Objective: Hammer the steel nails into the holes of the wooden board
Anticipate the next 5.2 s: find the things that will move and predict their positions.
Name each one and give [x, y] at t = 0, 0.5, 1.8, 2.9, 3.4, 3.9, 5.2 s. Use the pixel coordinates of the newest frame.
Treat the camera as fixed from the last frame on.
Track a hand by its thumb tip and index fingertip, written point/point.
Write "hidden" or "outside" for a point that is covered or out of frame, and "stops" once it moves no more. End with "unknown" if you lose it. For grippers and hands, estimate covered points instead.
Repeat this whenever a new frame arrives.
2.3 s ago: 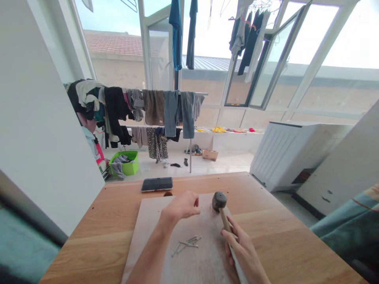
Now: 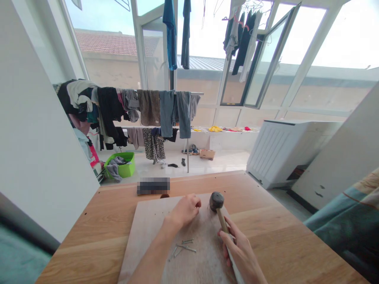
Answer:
black rubber mallet: [223, 223] [223, 223] [211, 221] [219, 224] [231, 240] stops
left hand: [196, 209]/[201, 211] [197, 209]/[201, 207] [197, 208]/[199, 211] [198, 210]/[200, 210] [193, 231]/[192, 228] [192, 252]/[194, 251] [191, 204]/[193, 202]
right hand: [219, 229]/[221, 216] [220, 229]/[222, 217] [210, 231]/[208, 215] [218, 233]/[218, 220] [228, 248]/[224, 239] [229, 239]/[225, 234] [228, 239]/[224, 233]

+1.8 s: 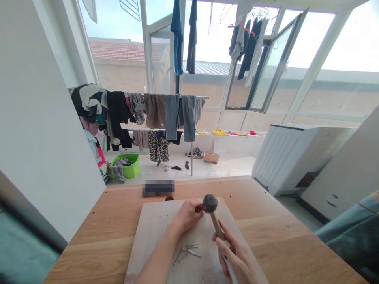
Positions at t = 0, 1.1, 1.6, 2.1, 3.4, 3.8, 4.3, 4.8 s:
black rubber mallet: [217, 226] [226, 229] [238, 247] [239, 247] [239, 247] [238, 248] [238, 247] [220, 228]
left hand: [202, 213]/[204, 216] [203, 214]/[206, 214] [199, 236]/[198, 233] [198, 257]/[200, 256] [196, 207]/[198, 206] [196, 210]/[199, 210] [197, 211]/[199, 213] [195, 212]/[198, 205]
right hand: [216, 236]/[214, 220] [225, 239]/[224, 226] [235, 255]/[230, 246] [235, 246]/[232, 241] [235, 246]/[230, 240] [235, 247]/[229, 240] [233, 247]/[228, 245] [212, 224]/[209, 223]

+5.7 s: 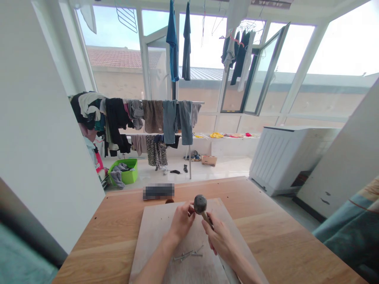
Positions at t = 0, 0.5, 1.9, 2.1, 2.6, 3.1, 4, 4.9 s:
black rubber mallet: [210, 223] [209, 224] [225, 243] [225, 243] [224, 243] [207, 225] [211, 236] [217, 245]
left hand: [195, 214]/[199, 209] [194, 214]/[199, 208] [184, 215]/[189, 218] [186, 216]/[189, 219] [187, 216]/[190, 214] [186, 216]/[191, 207] [185, 217]/[186, 213] [185, 251]/[186, 250]
right hand: [203, 221]/[201, 221] [204, 221]/[201, 221] [218, 241]/[215, 241] [217, 242]/[214, 240] [217, 241]/[215, 240] [200, 222]/[199, 224] [202, 234]/[201, 236] [210, 245]/[206, 243]

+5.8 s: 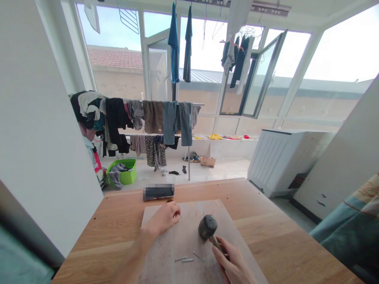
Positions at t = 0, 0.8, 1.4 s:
black rubber mallet: [218, 245] [208, 237] [199, 224]
left hand: [176, 217]/[180, 220] [180, 216]/[183, 212] [180, 216]/[184, 213]
right hand: [212, 244]/[207, 245] [200, 235]/[198, 235] [191, 221]/[190, 222]

